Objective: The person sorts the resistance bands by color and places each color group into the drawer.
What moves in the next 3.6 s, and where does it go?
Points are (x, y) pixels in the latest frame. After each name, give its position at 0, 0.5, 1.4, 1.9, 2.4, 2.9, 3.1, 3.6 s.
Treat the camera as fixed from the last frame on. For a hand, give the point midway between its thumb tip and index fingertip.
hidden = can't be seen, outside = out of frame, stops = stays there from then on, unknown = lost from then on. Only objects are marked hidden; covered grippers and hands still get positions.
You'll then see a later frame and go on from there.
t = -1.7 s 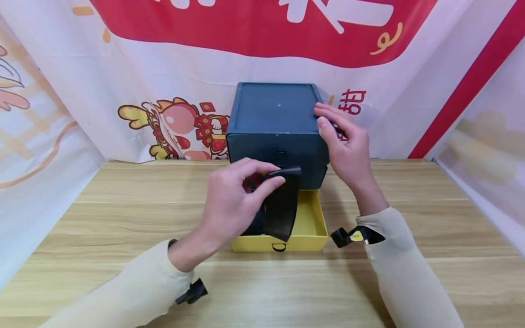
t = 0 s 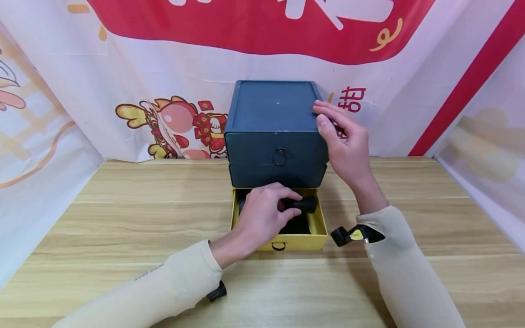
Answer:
left hand: (298, 206) (296, 207) (296, 203) (286, 221) (275, 254) (276, 247) (276, 248) unknown

